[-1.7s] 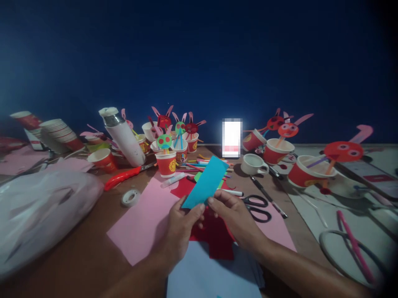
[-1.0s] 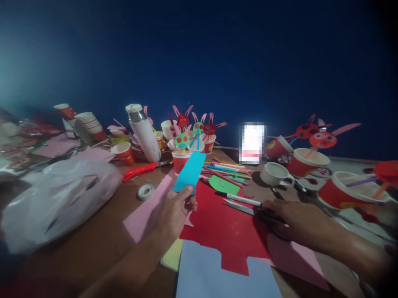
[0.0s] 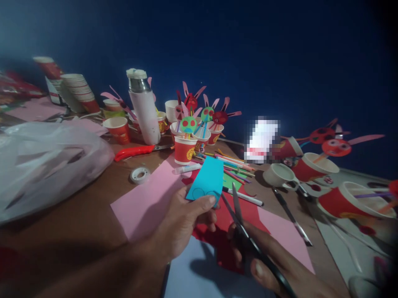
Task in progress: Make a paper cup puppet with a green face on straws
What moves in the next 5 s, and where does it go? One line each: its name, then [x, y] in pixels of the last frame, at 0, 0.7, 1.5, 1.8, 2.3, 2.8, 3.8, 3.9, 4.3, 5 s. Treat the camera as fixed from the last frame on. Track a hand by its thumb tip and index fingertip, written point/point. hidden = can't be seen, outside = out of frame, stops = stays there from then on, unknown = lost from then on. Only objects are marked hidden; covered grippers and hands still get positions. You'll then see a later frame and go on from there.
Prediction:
turquoise paper strip: [208, 180] [218, 188] [216, 189] [217, 189] [218, 190] [217, 191] [222, 186] [222, 186] [224, 187] [227, 192]
black-handled scissors: [244, 232] [237, 235] [235, 232] [234, 232] [235, 232] [235, 233] [235, 233] [235, 233] [236, 234] [239, 239]
left hand: [218, 198]/[213, 199] [223, 212]/[220, 213] [223, 211]/[221, 212] [224, 211]/[222, 211] [224, 211]/[222, 211] [223, 211]/[221, 212] [224, 214]/[223, 217] [225, 214]/[223, 217] [227, 216]/[224, 217] [226, 217]/[220, 219]
right hand: [247, 265]/[228, 235] [238, 269]/[218, 233] [237, 262]/[220, 241] [237, 262]/[219, 236] [237, 264]/[220, 240] [237, 263]/[222, 245] [238, 265]/[221, 242] [238, 265]/[222, 245] [238, 269]/[224, 250] [239, 273]/[235, 262]

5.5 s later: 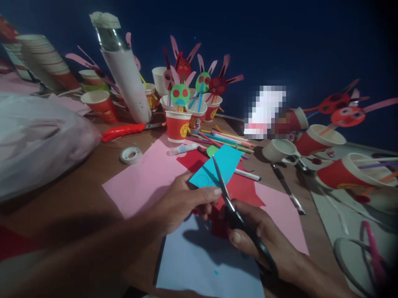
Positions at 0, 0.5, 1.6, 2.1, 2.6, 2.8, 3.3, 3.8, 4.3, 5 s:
turquoise paper strip: [218, 168] [220, 169] [220, 171] [225, 168] [227, 170] [228, 172] [227, 173] [227, 174] [226, 172] [228, 174]
left hand: [223, 190]/[215, 194] [218, 192]/[213, 198] [218, 189]/[209, 199] [218, 189]/[214, 199] [216, 191]/[215, 201] [216, 192]/[214, 202] [215, 193]/[212, 203] [215, 194]/[211, 202] [219, 190]/[211, 203] [216, 194]/[206, 200]
right hand: [228, 240]/[218, 223] [226, 239]/[221, 230] [227, 240]/[224, 230] [227, 234]/[224, 227] [226, 242]/[221, 227] [226, 243]/[221, 229] [226, 243]/[220, 229] [226, 243]/[221, 229] [225, 239]/[223, 230] [226, 246]/[230, 237]

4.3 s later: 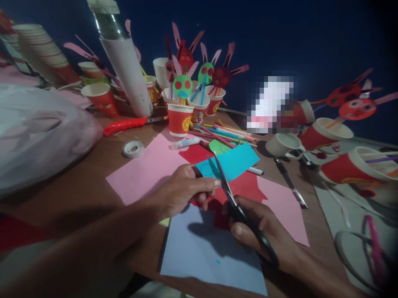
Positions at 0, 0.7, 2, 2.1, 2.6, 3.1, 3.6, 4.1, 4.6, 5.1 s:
turquoise paper strip: [229, 164] [232, 167] [230, 163] [230, 163] [235, 168] [235, 171] [234, 175] [233, 176] [235, 169] [246, 174]
left hand: [222, 183]/[214, 195] [218, 186]/[209, 192] [222, 184]/[210, 197] [222, 185]/[209, 198] [218, 187]/[214, 191] [218, 188]/[214, 191] [216, 190]/[213, 192] [215, 190]/[211, 192] [221, 183]/[215, 190] [218, 179]/[217, 180]
right hand: [228, 229]/[225, 221] [229, 236]/[232, 228] [229, 228]/[230, 222] [230, 228]/[228, 221] [228, 232]/[226, 223] [228, 235]/[229, 228] [228, 235]/[227, 229] [227, 238]/[226, 229] [229, 231]/[230, 225] [228, 227]/[230, 225]

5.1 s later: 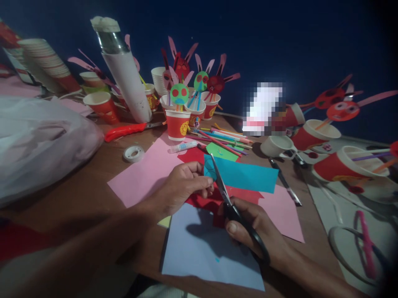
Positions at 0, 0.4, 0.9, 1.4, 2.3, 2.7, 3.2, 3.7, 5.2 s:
turquoise paper strip: [240, 175] [235, 177] [232, 178] [232, 182] [233, 184] [233, 182] [251, 180] [263, 185] [248, 189]
black-handled scissors: [229, 206] [228, 206] [227, 207] [227, 207] [227, 207] [227, 206] [241, 210] [250, 213] [238, 214]
left hand: [214, 180]/[213, 181] [215, 181]/[211, 183] [216, 183]/[210, 187] [216, 184]/[208, 187] [214, 184]/[208, 186] [215, 183]/[209, 184] [231, 179]/[222, 180] [238, 175]/[227, 180] [227, 183]/[220, 183]
right hand: [224, 225]/[227, 224] [225, 225]/[224, 222] [225, 227]/[220, 220] [225, 229]/[223, 225] [222, 231]/[225, 227] [221, 229]/[225, 225] [241, 236]/[236, 232] [253, 240]/[240, 236] [238, 241]/[231, 235]

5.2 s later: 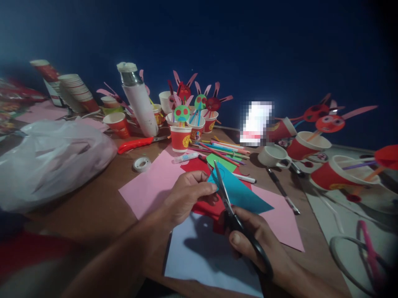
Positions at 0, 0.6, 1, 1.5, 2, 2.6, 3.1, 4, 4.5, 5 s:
turquoise paper strip: [238, 192] [237, 193] [233, 194] [229, 195] [234, 191] [226, 189] [226, 191] [224, 191] [223, 191] [222, 193]
right hand: [228, 235]/[226, 235] [226, 236]/[227, 236] [225, 236]/[228, 237] [222, 240]/[229, 238] [225, 228]/[230, 233] [223, 233]/[227, 236] [225, 236]/[226, 238] [223, 236]/[227, 239] stops

